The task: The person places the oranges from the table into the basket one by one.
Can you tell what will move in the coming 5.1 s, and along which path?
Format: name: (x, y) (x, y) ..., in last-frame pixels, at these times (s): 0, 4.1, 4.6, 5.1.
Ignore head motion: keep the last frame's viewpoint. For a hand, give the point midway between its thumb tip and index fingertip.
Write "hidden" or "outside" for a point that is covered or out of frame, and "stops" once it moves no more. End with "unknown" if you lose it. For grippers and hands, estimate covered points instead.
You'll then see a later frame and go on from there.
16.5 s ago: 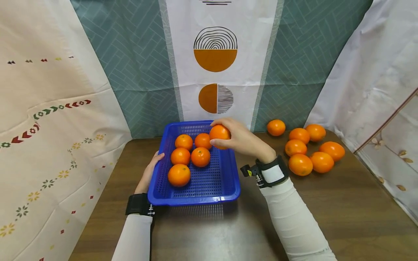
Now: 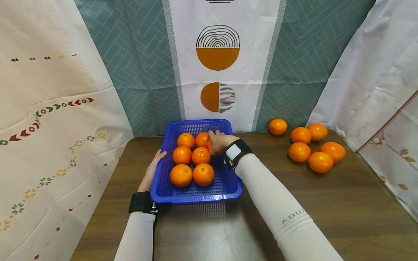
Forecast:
right hand: (208, 144) (292, 133) (292, 142) (289, 149)

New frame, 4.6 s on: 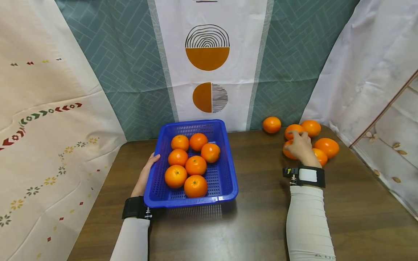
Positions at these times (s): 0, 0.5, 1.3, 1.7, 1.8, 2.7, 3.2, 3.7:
orange: (291, 150) (289, 148) (285, 147) (283, 147) (280, 146) (252, 138) (247, 136) (238, 138)
right hand: (286, 140) (283, 146) (278, 147) (275, 147) (271, 146) (245, 138) (238, 136) (229, 136)

